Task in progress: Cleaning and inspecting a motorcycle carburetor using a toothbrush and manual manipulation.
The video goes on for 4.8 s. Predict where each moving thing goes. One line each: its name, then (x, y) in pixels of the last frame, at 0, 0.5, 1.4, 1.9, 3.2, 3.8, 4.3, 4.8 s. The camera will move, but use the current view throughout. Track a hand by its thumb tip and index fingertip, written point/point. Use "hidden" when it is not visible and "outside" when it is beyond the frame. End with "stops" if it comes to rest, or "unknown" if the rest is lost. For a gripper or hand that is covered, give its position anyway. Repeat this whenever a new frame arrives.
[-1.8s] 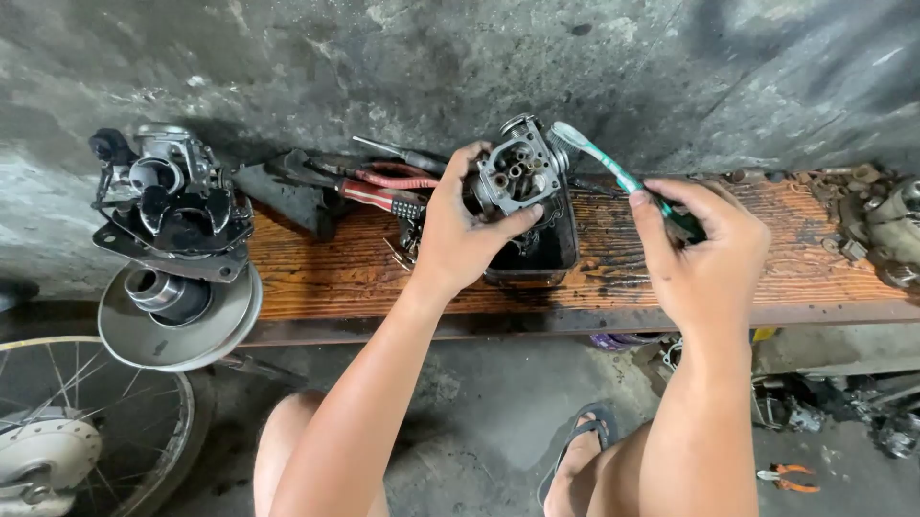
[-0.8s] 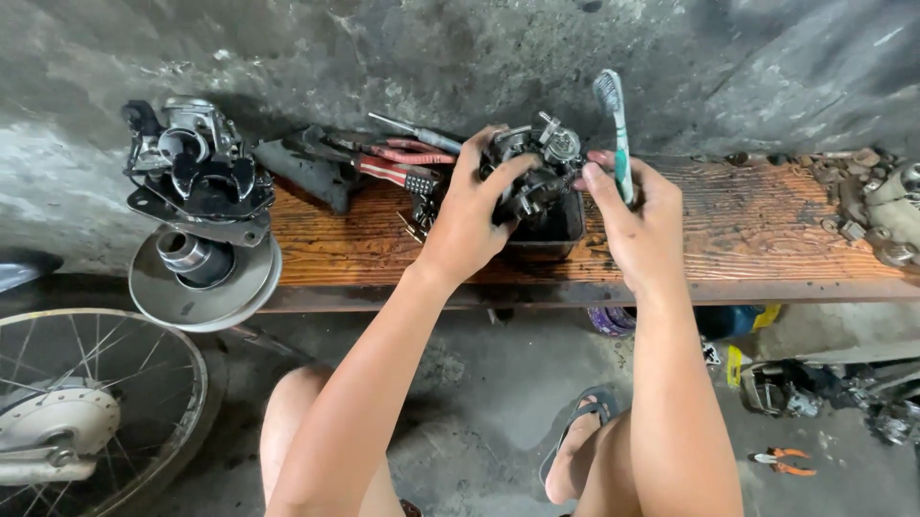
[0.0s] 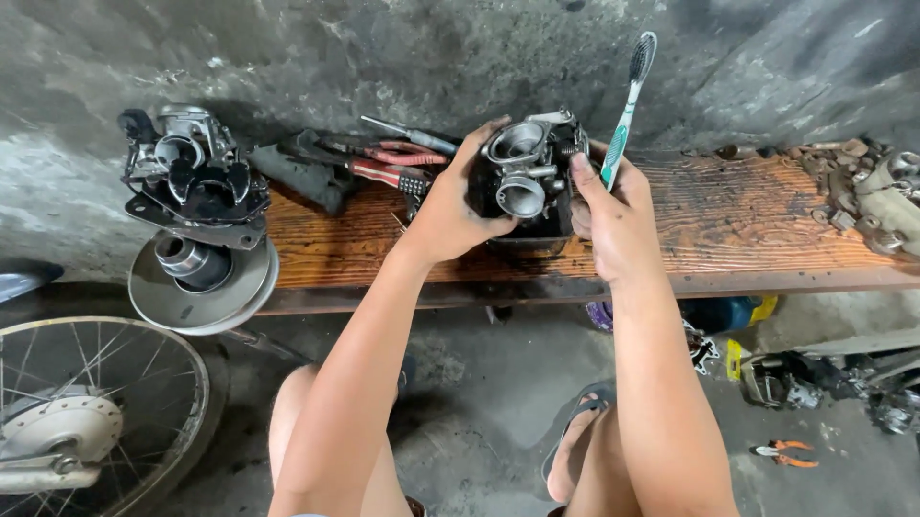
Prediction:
silver carburetor body: (529, 167) (525, 171) (506, 144) (502, 154) (520, 157) (532, 167) (525, 160) (523, 159)
green and white toothbrush: (624, 126) (608, 133) (572, 225) (627, 169) (601, 148) (592, 160) (636, 140) (621, 149)
left hand: (517, 215)/(505, 117) (531, 224)/(501, 125) (509, 190)/(478, 118) (526, 186)/(488, 123) (535, 202)/(491, 143) (547, 217)/(507, 160) (538, 207)/(499, 153) (518, 211)/(499, 153)
right hand: (576, 156)/(568, 147) (579, 162)/(572, 142) (580, 229)/(575, 223) (647, 179)/(645, 164) (628, 154)/(624, 146) (622, 168)/(608, 156) (665, 154)/(662, 140) (648, 159)/(648, 148)

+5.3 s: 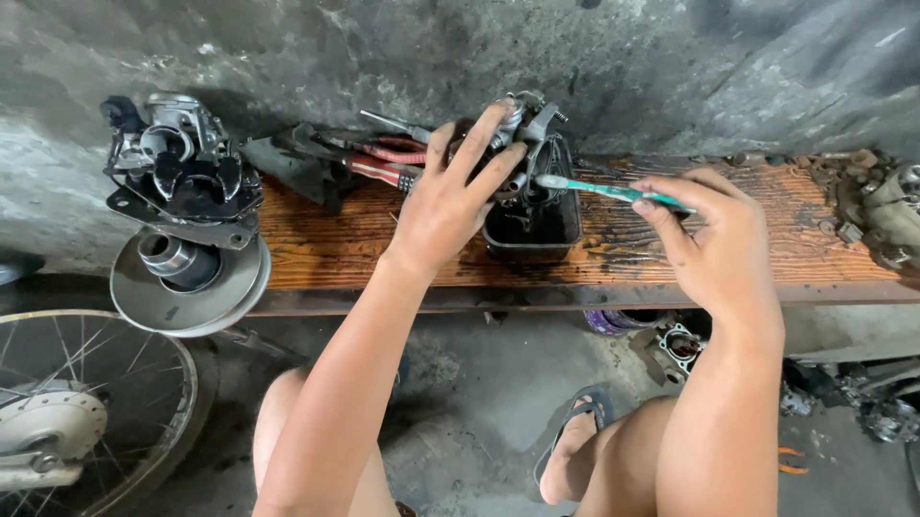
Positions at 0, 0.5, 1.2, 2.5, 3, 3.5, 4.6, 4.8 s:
silver carburetor body: (523, 151) (526, 159) (529, 173) (529, 155) (530, 152) (530, 158) (541, 179) (543, 176)
green and white toothbrush: (615, 191) (639, 175) (588, 141) (602, 210) (616, 204) (630, 153) (594, 153) (611, 140)
left hand: (469, 182)/(518, 152) (506, 195)/(516, 148) (522, 221)/(530, 141) (522, 208)/(503, 122) (519, 204)/(495, 120) (519, 206)/(500, 123) (532, 219)/(519, 135) (532, 221)/(514, 136)
right hand: (640, 202)/(637, 183) (656, 192)/(654, 177) (554, 166)/(566, 186) (624, 210)/(625, 225) (630, 212)/(626, 212) (647, 168)/(646, 154) (628, 157)/(621, 146) (641, 145)/(635, 139)

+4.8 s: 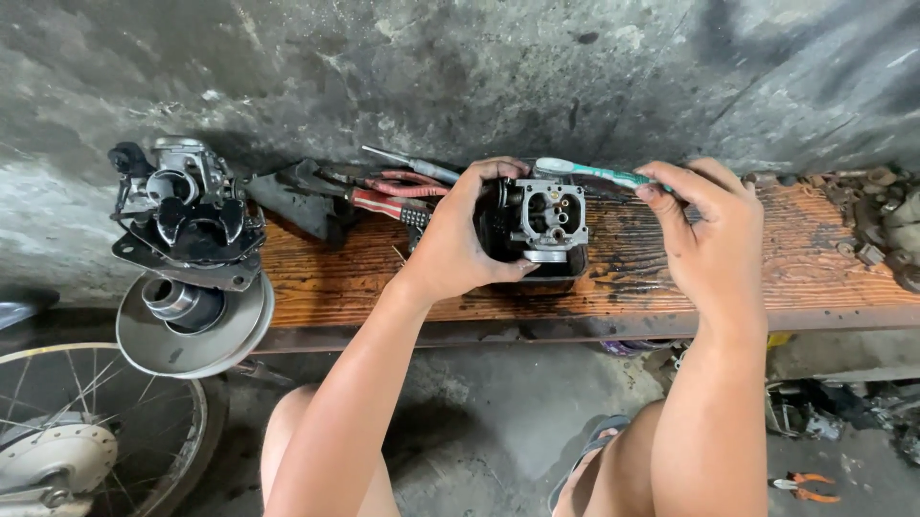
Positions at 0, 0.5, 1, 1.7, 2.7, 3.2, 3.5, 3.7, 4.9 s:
silver carburetor body: (546, 214) (544, 217) (541, 212) (532, 198) (542, 199) (532, 207) (526, 211) (522, 207) (484, 174)
green and white toothbrush: (615, 175) (603, 192) (637, 178) (642, 169) (613, 184) (645, 179) (626, 182) (631, 181) (554, 253)
left hand: (536, 260)/(515, 176) (533, 258)/(515, 176) (534, 257)/(529, 180) (486, 211)/(532, 188) (504, 218)/(562, 226) (552, 256)/(512, 159) (543, 243)/(505, 163) (548, 257)/(496, 153) (466, 186)/(446, 133)
right hand: (646, 181)/(640, 174) (637, 199)/(631, 189) (664, 184)/(665, 176) (662, 178)/(665, 166) (559, 195)/(557, 176) (570, 203)/(572, 185) (558, 211)/(559, 187) (561, 214)/(558, 184) (577, 257)/(576, 226)

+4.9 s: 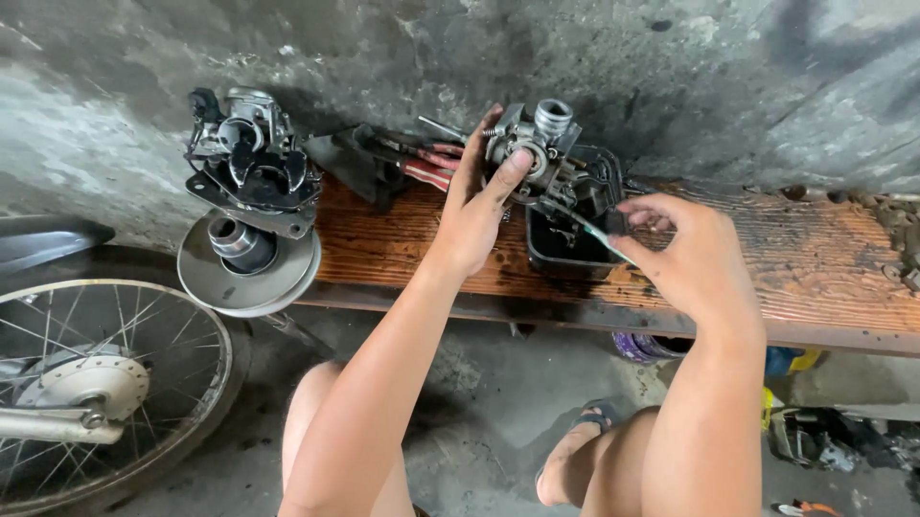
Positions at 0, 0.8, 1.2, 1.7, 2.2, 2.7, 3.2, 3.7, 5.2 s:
silver carburetor body: (535, 149) (433, 153) (350, 151) (332, 154) (342, 159) (342, 161) (370, 203) (408, 240) (415, 248)
green and white toothbrush: (595, 233) (570, 294) stops
gray cleaning rag: (352, 164) (352, 164) (358, 143) (367, 112) (379, 71) outside (495, 218) (460, 296) (472, 293)
left hand: (518, 157)/(501, 107) (463, 176)/(397, 118) (379, 160)/(291, 106) (360, 171)/(267, 109) (381, 183)/(297, 120) (379, 188)/(285, 112) (410, 247)/(323, 148) (450, 278)/(374, 182) (449, 287)/(382, 199)
right hand: (615, 241)/(617, 212) (468, 187)/(476, 128) (397, 186)/(387, 173) (382, 165)/(373, 161) (418, 101)/(403, 51) outside (483, 151)/(484, 109) (435, 227)/(449, 219) (433, 245)/(434, 218)

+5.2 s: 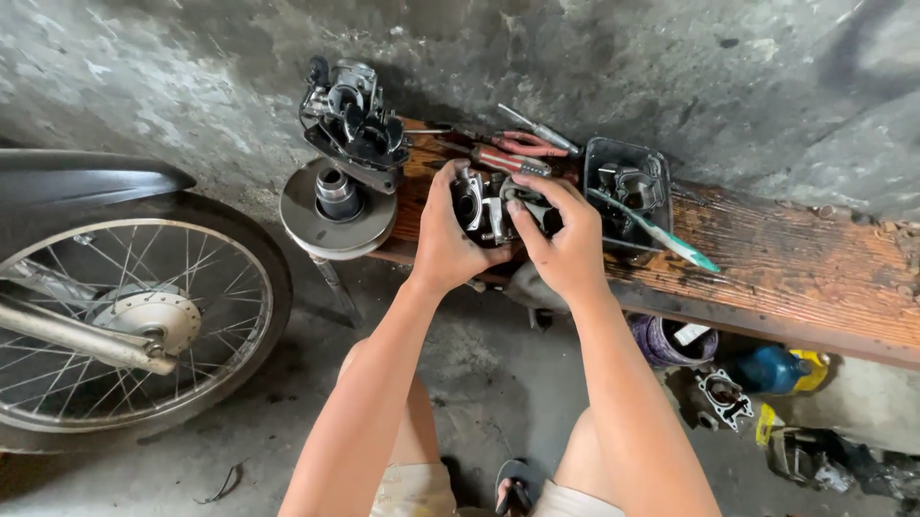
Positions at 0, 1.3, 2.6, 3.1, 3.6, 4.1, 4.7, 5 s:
gray cleaning rag: (532, 251) (528, 215) (524, 278) (537, 255) (515, 186) (497, 213) (528, 223) (524, 200)
left hand: (509, 247)/(462, 161) (520, 242)/(483, 151) (522, 239)/(470, 164) (521, 243)/(486, 179) stops
right hand: (511, 200)/(513, 177) (512, 209)/(504, 195) (526, 212)/(530, 204) (524, 192)/(529, 185) (501, 168)/(492, 164) (479, 212)/(468, 210) (515, 209)/(512, 207) (509, 180)/(508, 177)

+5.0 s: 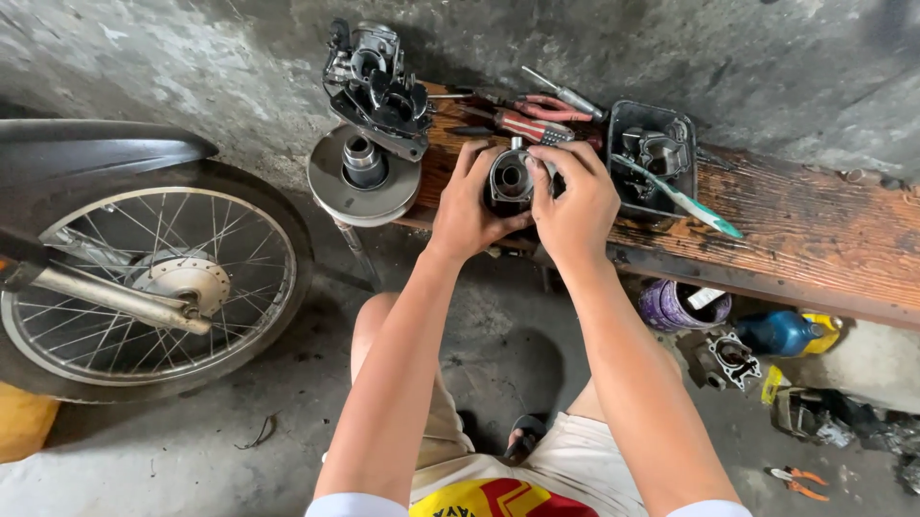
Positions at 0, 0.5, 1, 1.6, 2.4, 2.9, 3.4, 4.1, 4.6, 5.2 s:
gray cleaning rag: (546, 175) (545, 175) (561, 221) (544, 212) (511, 186) (535, 237) (531, 216) (530, 206) (554, 221) (544, 223)
left hand: (536, 217)/(513, 152) (532, 219)/(511, 150) (538, 219)/(511, 153) (535, 217)/(507, 157) (531, 207)/(511, 156) (535, 218)/(509, 155) (536, 217)/(513, 152) (528, 213)/(512, 158) (532, 214)/(501, 162) (516, 210)/(507, 164)
right hand: (532, 154)/(531, 152) (529, 155)/(530, 158) (541, 146)/(537, 140) (516, 129)/(515, 126) (507, 173)/(499, 167) (534, 191)/(517, 193) (531, 173)/(524, 156) (521, 192)/(518, 189) (551, 200)/(564, 185) (520, 215)/(521, 209)

